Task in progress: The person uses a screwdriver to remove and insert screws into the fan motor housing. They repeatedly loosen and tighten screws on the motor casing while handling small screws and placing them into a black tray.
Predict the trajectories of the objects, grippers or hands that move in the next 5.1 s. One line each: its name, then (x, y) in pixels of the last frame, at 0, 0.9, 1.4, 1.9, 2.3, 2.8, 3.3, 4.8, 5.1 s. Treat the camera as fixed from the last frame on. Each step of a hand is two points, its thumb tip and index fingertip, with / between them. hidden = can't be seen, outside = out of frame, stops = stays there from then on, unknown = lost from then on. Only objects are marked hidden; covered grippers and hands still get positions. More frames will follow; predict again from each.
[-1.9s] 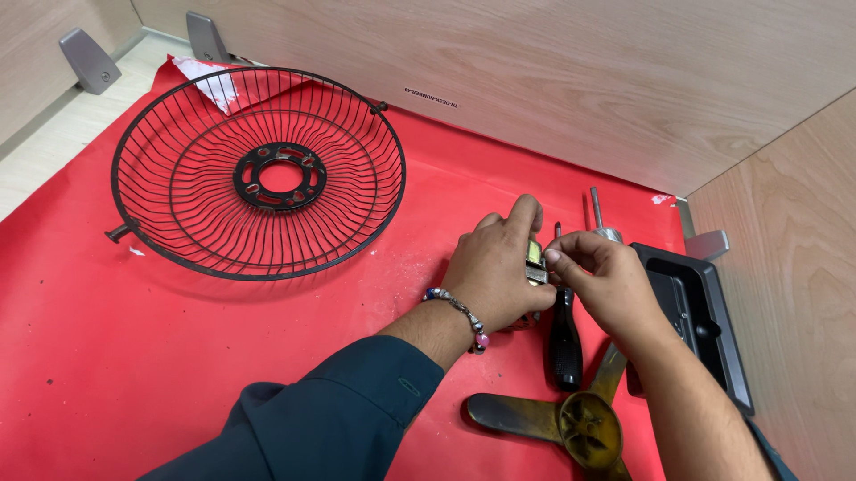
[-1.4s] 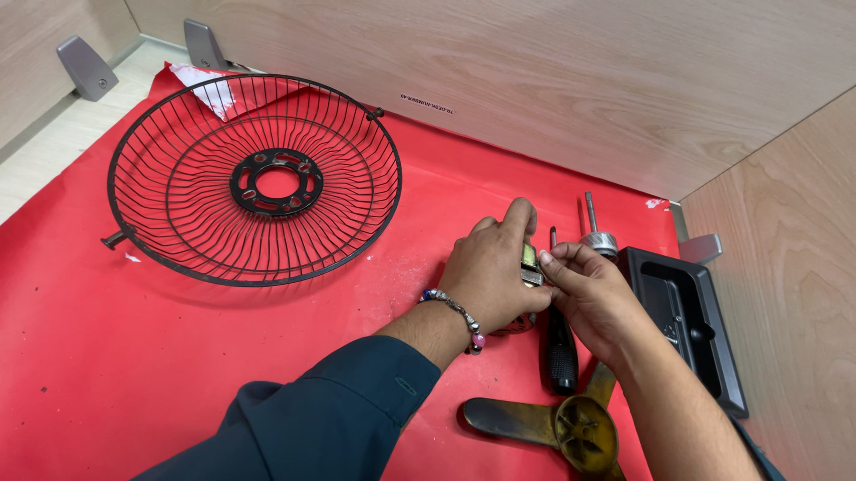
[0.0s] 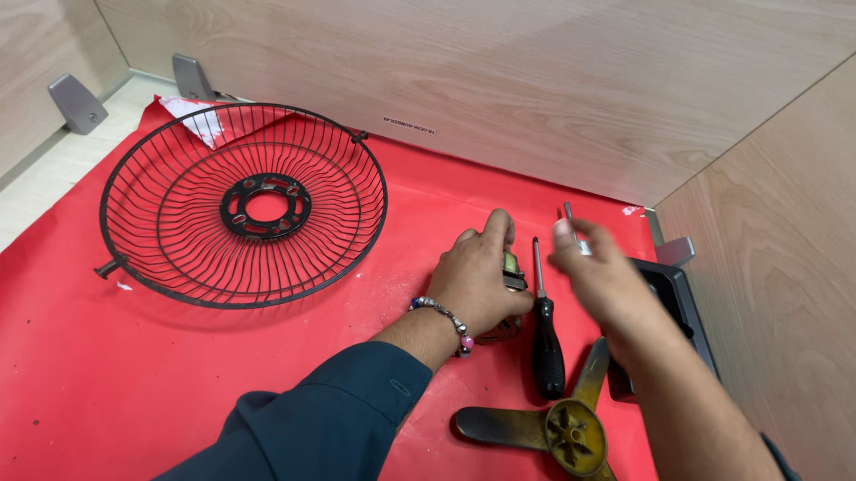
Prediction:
metal fan motor housing: (508, 291) (508, 299) (506, 299) (503, 308) (504, 313) (505, 313) (506, 312) (504, 318) (505, 319)
black-handled screwdriver: (543, 321) (543, 321) (543, 321) (548, 326) (552, 318) (584, 375) (543, 415) (532, 415) (556, 416)
left hand: (528, 304)/(508, 238) (529, 312)/(507, 249) (527, 312)/(505, 250) (525, 307)/(524, 277) (544, 301)/(525, 284) (529, 265)/(521, 268) (527, 262)/(519, 274) stops
right hand: (553, 218)/(565, 219) (563, 235)/(555, 230) (558, 257)/(562, 244) (533, 366)/(564, 326) (545, 359)/(574, 334) (583, 394)/(568, 427) (539, 431)/(526, 454) (556, 425)/(525, 429) (594, 400)/(542, 422)

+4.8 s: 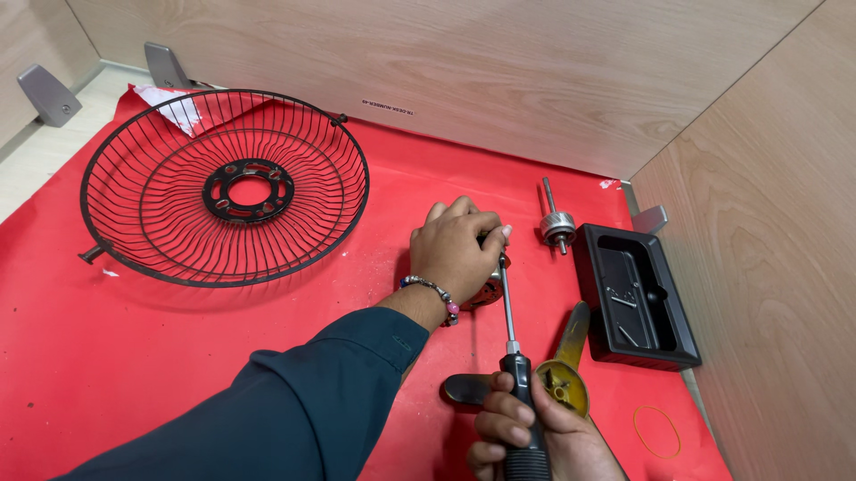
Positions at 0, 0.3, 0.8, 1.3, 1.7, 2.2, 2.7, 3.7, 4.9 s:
metal fan motor housing: (487, 282) (488, 283) (489, 282) (489, 283) (478, 276) (480, 263) (477, 265) (477, 270) (477, 274)
black-handled screwdriver: (515, 366) (536, 362) (530, 364) (525, 364) (563, 378) (558, 331) (528, 287) (519, 281) (519, 281)
long silver screw: (623, 302) (623, 302) (623, 302) (623, 302) (623, 302) (623, 302) (623, 302) hidden (482, 271)
left hand: (506, 231)/(498, 238) (507, 232)/(496, 241) (506, 233)/(498, 237) (505, 233)/(498, 238) (512, 219)/(503, 211) (482, 306)/(457, 221) (481, 303)/(491, 235) (501, 248)/(483, 239) (485, 227)/(476, 230)
right hand: (539, 375)/(510, 381) (571, 348)/(524, 371) (531, 355)/(512, 386) (549, 354)/(511, 365) (564, 370)/(537, 387) (543, 344)/(571, 318) (529, 309)/(543, 275) (610, 291)/(617, 288) (497, 279)/(500, 273)

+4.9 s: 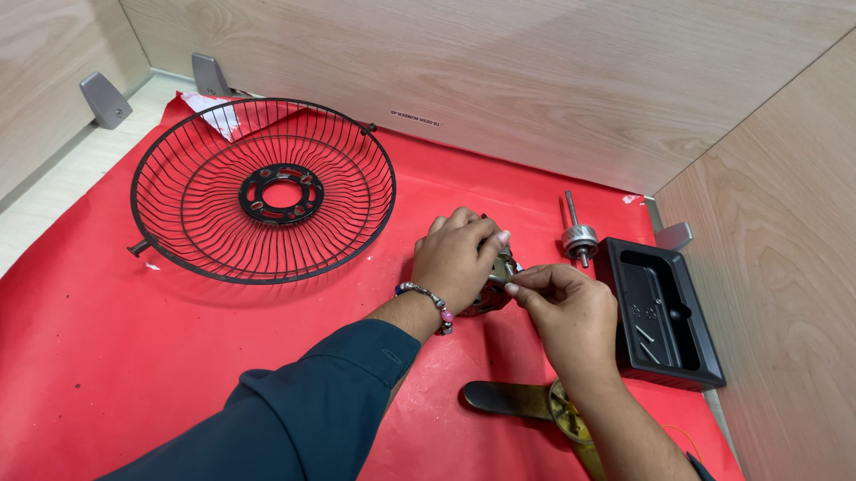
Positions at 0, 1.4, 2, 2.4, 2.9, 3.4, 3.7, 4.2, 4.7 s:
metal fan motor housing: (495, 283) (486, 294) (487, 290) (468, 292) stops
left hand: (504, 237)/(496, 240) (507, 250)/(500, 250) (519, 289)/(499, 241) (495, 302)/(496, 262) (497, 297)/(502, 261) (495, 297)/(501, 263) (494, 297)/(496, 260) (493, 297)/(493, 257) (492, 294)/(490, 252)
right hand: (514, 289)/(518, 284) (510, 288)/(517, 269) (516, 283)/(507, 244) (503, 292)/(506, 271) (552, 288)/(550, 266) (514, 310)/(528, 265) (527, 313)/(533, 272) (574, 296)/(576, 282) (642, 308)/(632, 305)

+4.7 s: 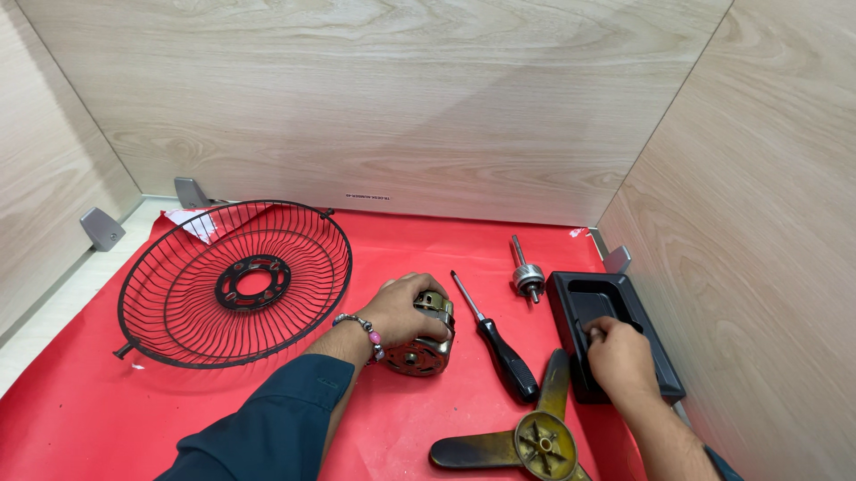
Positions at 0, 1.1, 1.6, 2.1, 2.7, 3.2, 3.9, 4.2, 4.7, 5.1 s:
metal fan motor housing: (423, 338) (423, 339) (424, 340) (425, 339) (423, 343) (423, 347) (438, 337) stops
left hand: (444, 338)/(441, 301) (444, 338)/(442, 301) (443, 337)/(445, 308) (445, 335)/(445, 308) (445, 332)/(442, 308) (444, 339)/(443, 309) (451, 352)/(448, 289) stops
right hand: (597, 330)/(590, 328) (635, 322)/(627, 311) (642, 326)/(641, 314) (606, 348)/(606, 334) (617, 325)/(609, 323) (592, 286)/(592, 279) (459, 316)/(458, 318) (452, 311)/(456, 315) (454, 321)/(458, 322) (456, 321)/(460, 323)

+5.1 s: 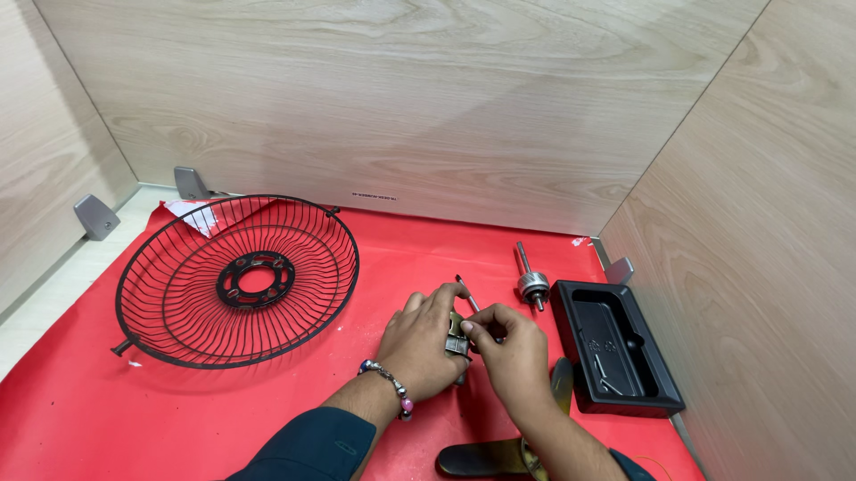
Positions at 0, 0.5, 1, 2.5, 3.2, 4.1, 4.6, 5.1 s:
left hand: (460, 362)/(463, 297) (456, 370)/(465, 306) (457, 370)/(468, 309) (459, 352)/(460, 291) (459, 349)/(457, 290) (464, 345)/(455, 291) (461, 367)/(461, 299) (459, 375)/(473, 308)
right hand: (466, 327)/(470, 329) (471, 327)/(475, 330) (470, 327)/(472, 329) (478, 316)/(474, 317) (472, 299)/(463, 301) (473, 305)/(472, 304) (480, 317)/(487, 301) (482, 340)/(470, 320)

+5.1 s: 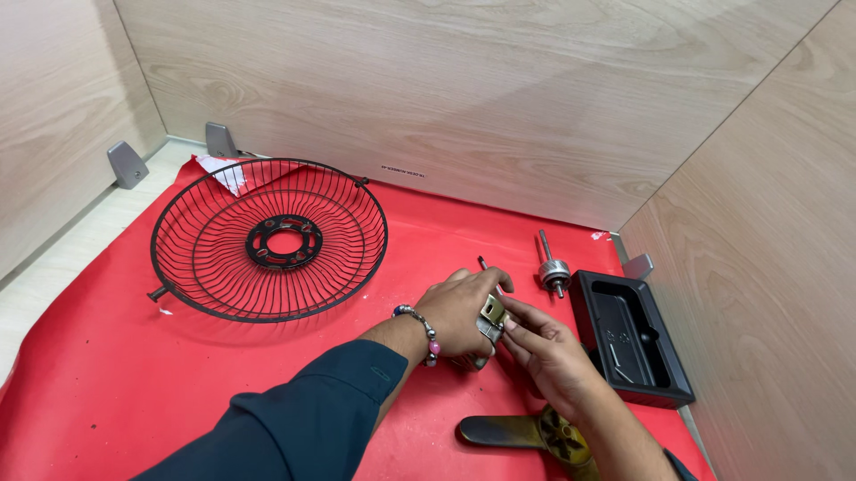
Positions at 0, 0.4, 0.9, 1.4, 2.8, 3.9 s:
black-handled screwdriver: (498, 286) (498, 286) (498, 286) (498, 286) (498, 286) (556, 335)
left hand: (486, 354)/(503, 290) (490, 354)/(500, 299) (491, 350)/(497, 300) (491, 344)/(496, 298) (493, 347)/(498, 283) (497, 299)/(483, 285)
right hand: (511, 322)/(499, 302) (510, 297)/(493, 303) (512, 297)/(498, 309) (509, 302)/(492, 299) (505, 309)/(496, 303) (565, 345)/(554, 353)

